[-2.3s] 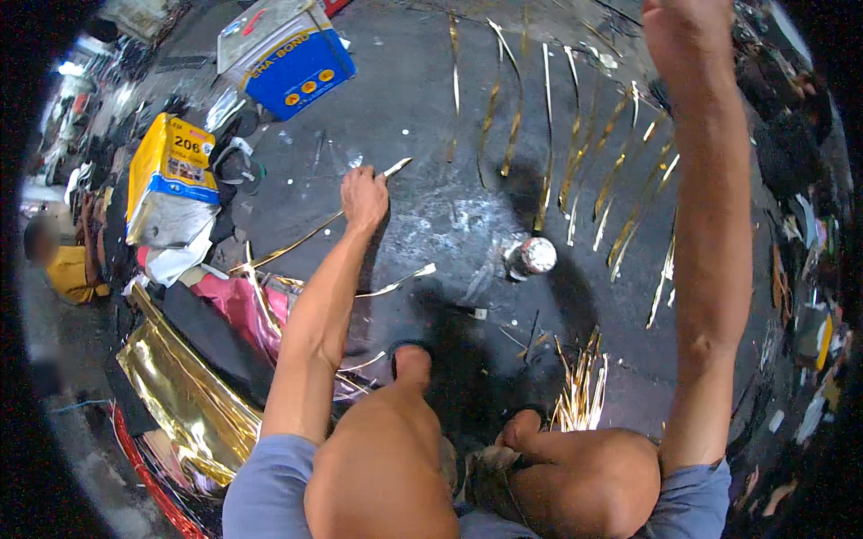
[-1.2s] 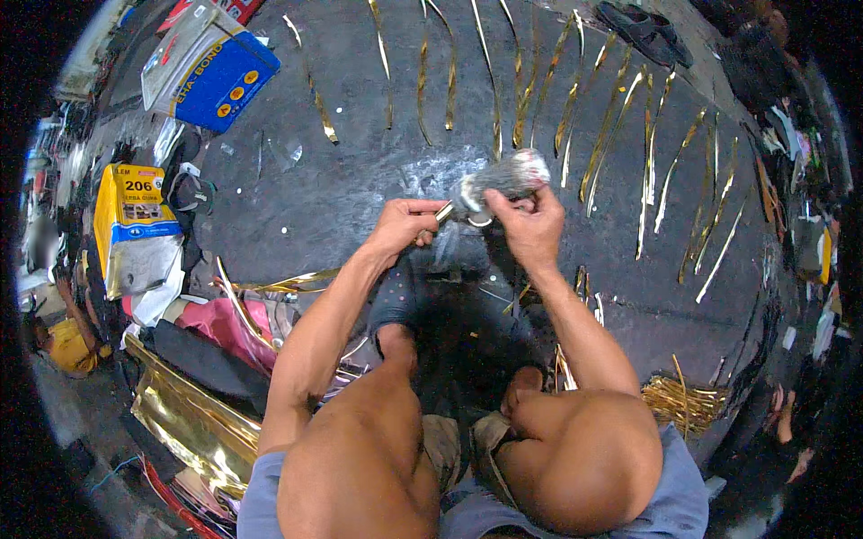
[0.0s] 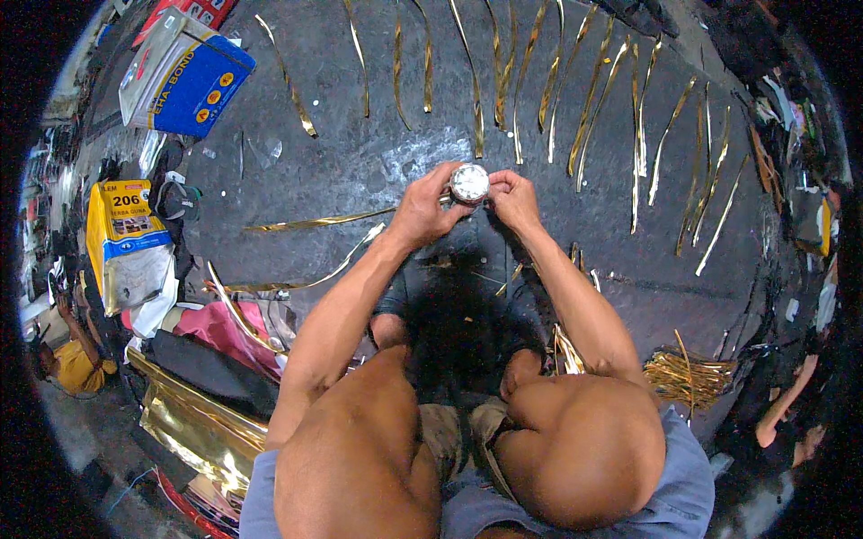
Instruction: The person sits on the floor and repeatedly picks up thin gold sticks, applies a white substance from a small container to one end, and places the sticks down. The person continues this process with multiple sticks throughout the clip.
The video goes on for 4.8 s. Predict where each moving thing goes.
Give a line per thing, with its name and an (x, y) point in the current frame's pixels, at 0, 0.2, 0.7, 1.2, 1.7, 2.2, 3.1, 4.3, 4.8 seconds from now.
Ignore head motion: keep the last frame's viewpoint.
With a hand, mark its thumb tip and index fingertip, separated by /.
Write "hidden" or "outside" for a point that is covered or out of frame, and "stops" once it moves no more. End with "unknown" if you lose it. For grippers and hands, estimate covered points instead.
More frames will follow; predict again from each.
small white-topped glue can: (468, 185) (461, 183) (472, 186) (462, 193) (462, 193) (503, 170) (482, 177) (475, 184) (446, 185)
gold foil strip: (353, 218) (371, 218) (354, 177) (334, 128) (314, 73) stops
gold foil strip: (231, 323) (231, 323) (231, 323) (281, 355) (273, 355) (319, 267) (347, 241) (346, 241) (351, 222)
left hand: (469, 209)/(464, 169) (462, 204)/(457, 167) (469, 202)/(470, 163) (230, 286)/(218, 289) (228, 281)/(227, 278) (413, 204)/(418, 192) (440, 201)/(440, 196) (429, 197)/(426, 190) (236, 310)/(220, 284)

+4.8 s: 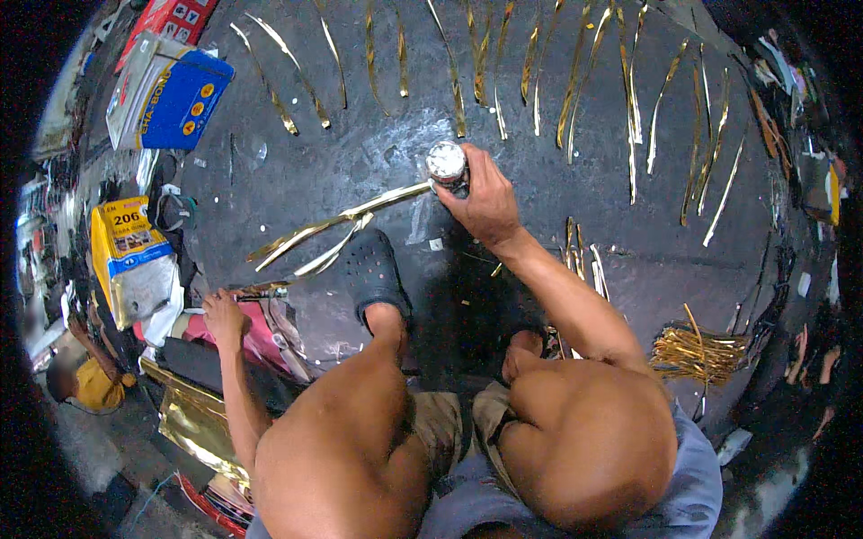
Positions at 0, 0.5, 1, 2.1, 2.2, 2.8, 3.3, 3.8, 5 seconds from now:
small white-topped glue can: (446, 166) (444, 146) (471, 160) (452, 160) (455, 169) (472, 168) (464, 174) (464, 174) (533, 156)
gold foil strip: (353, 213) (353, 213) (353, 213) (363, 194) (367, 192) (584, 169) (534, 21) (411, 43) (411, 43)
gold foil strip: (303, 271) (303, 271) (303, 271) (303, 271) (303, 271) (303, 271) (302, 274) (284, 272) (329, 253)
left hand: (246, 295)/(231, 270) (421, 210)/(410, 171) (381, 208)/(365, 214) (476, 182)/(458, 146) (476, 183)/(460, 151) (471, 184)/(468, 150) (357, 233)/(358, 217) (345, 254)/(352, 231) (432, 201)/(436, 195)
right hand: (449, 185)/(469, 145) (463, 187)/(471, 146) (464, 189)/(477, 155) (495, 179)/(493, 157) (486, 180)/(487, 169) (757, 200)/(750, 159) unknown

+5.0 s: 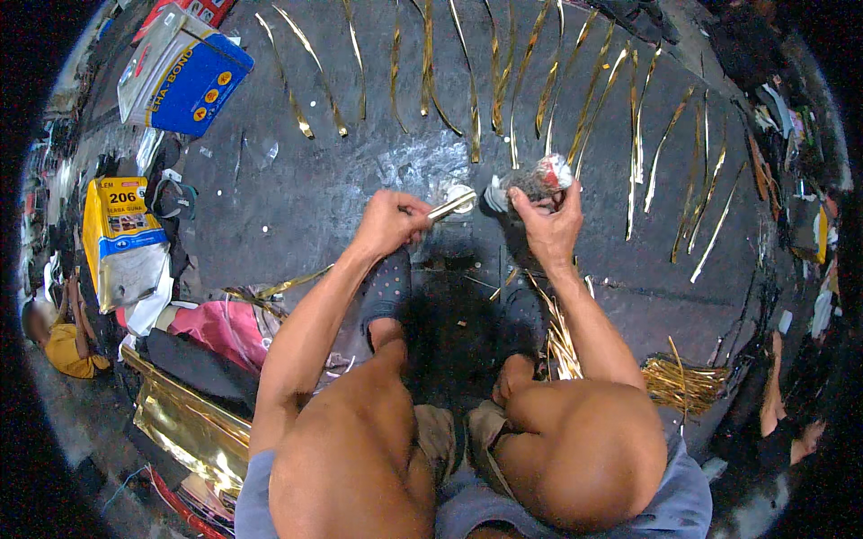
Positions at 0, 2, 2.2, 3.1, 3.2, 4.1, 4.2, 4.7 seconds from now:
small white-topped glue can: (531, 185) (462, 191) (462, 191) (448, 176) (494, 167) (523, 171) (485, 180) (473, 192)
gold foil strip: (324, 272) hidden outside (514, 58) stops
gold foil strip: hidden hidden (280, 316) (412, 174) (431, 171) (440, 202) stops
left hand: (428, 224)/(432, 218) (279, 251)/(253, 259) (242, 288)/(242, 306) (391, 174)/(405, 183) (414, 185)/(420, 191) (425, 208)/(426, 203) (433, 206)/(434, 201) (435, 203)/(431, 198)

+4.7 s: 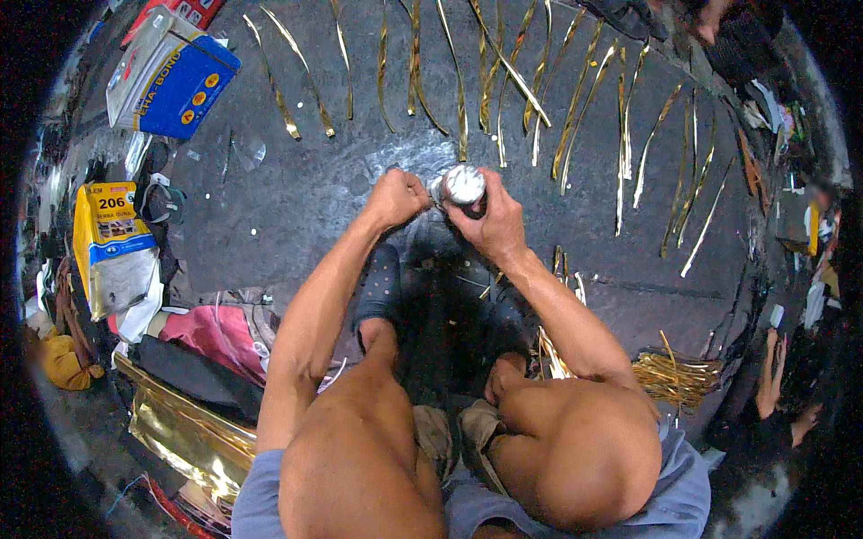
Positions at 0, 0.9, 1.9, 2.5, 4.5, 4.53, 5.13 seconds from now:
gold foil strip: (434, 202) (353, 244) hidden (721, 259) stops
gold foil strip: (707, 222) (707, 222) (707, 222) (703, 225) (605, 291) (598, 288) (504, 287)
left hand: (425, 201)/(421, 196) (460, 208)/(461, 178) (374, 264)/(368, 221) (363, 280)/(358, 258) (587, 293)/(594, 277) (580, 290)/(586, 277) (376, 197)/(376, 194)
right hand: (450, 207)/(476, 172) (472, 194)/(481, 185) (838, 220)/(841, 225) (667, 259)/(671, 265) (616, 322)/(630, 311) (609, 320)/(621, 311) (570, 344)/(577, 344)

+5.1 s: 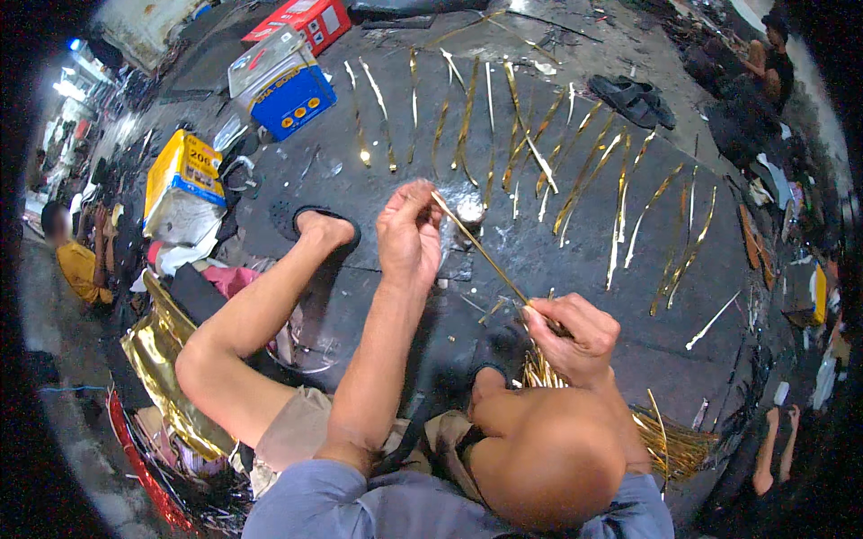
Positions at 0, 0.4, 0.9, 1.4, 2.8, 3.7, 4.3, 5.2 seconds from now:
gold foil strip: (483, 252) (447, 283) (395, 264) (399, 247) stops
gold foil strip: (645, 212) (645, 212) (645, 212) (648, 211) (542, 282) (432, 247) (386, 286) (389, 251)
gold foil strip: (618, 218) (618, 218) (618, 218) (618, 218) (618, 218) (618, 218) (618, 218) (621, 265)
left hand: (416, 184)/(416, 183) (349, 186)/(350, 191) (295, 184)/(295, 194) (320, 200)/(290, 189) (533, 283)/(537, 273) (365, 174)/(364, 175) (278, 210)/(279, 218) (538, 308)/(548, 286)
right hand: (530, 310)/(534, 306) (535, 367)/(540, 360) (517, 363)/(522, 363) (621, 260)/(630, 263) (542, 295)/(550, 282) (502, 320)/(506, 314) (465, 348)/(469, 348) (637, 306)/(644, 307)

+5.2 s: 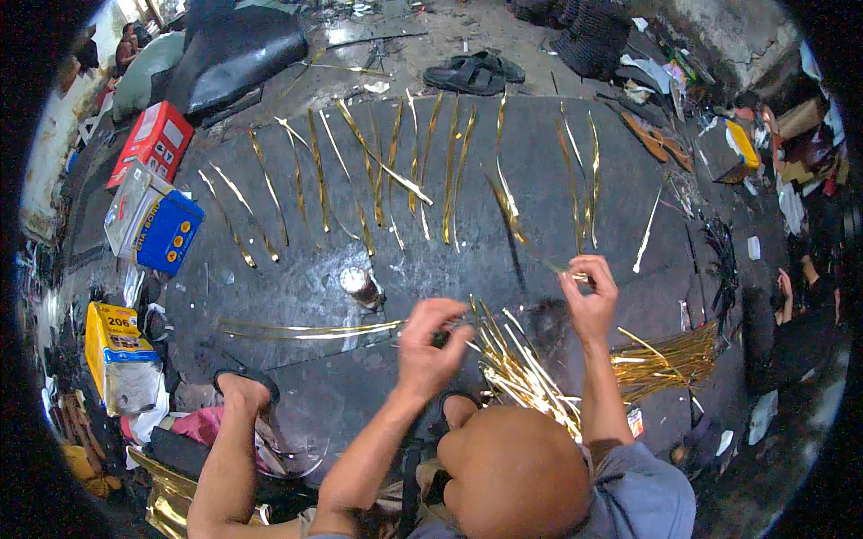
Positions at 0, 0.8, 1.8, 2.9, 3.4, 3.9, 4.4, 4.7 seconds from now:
gold foil strip: (526, 243) (422, 301) (346, 350) (300, 342) stops
gold foil strip: (500, 155) (500, 155) (500, 155) (523, 161) (470, 301) (439, 307) (379, 309) (324, 313)
left hand: (459, 329)/(457, 305) (418, 302)/(422, 292) (218, 300)/(218, 308) (424, 323)/(421, 301) (467, 302)/(466, 298) (425, 301)/(424, 296) (362, 296)/(363, 295) (277, 287)/(278, 287)
right hand: (561, 272)/(569, 269) (434, 313)/(433, 295) (428, 379)/(430, 374) (557, 216)/(560, 218) (471, 312)/(473, 299) (441, 313)/(438, 297) (388, 317)/(382, 309) (368, 334)/(363, 328)

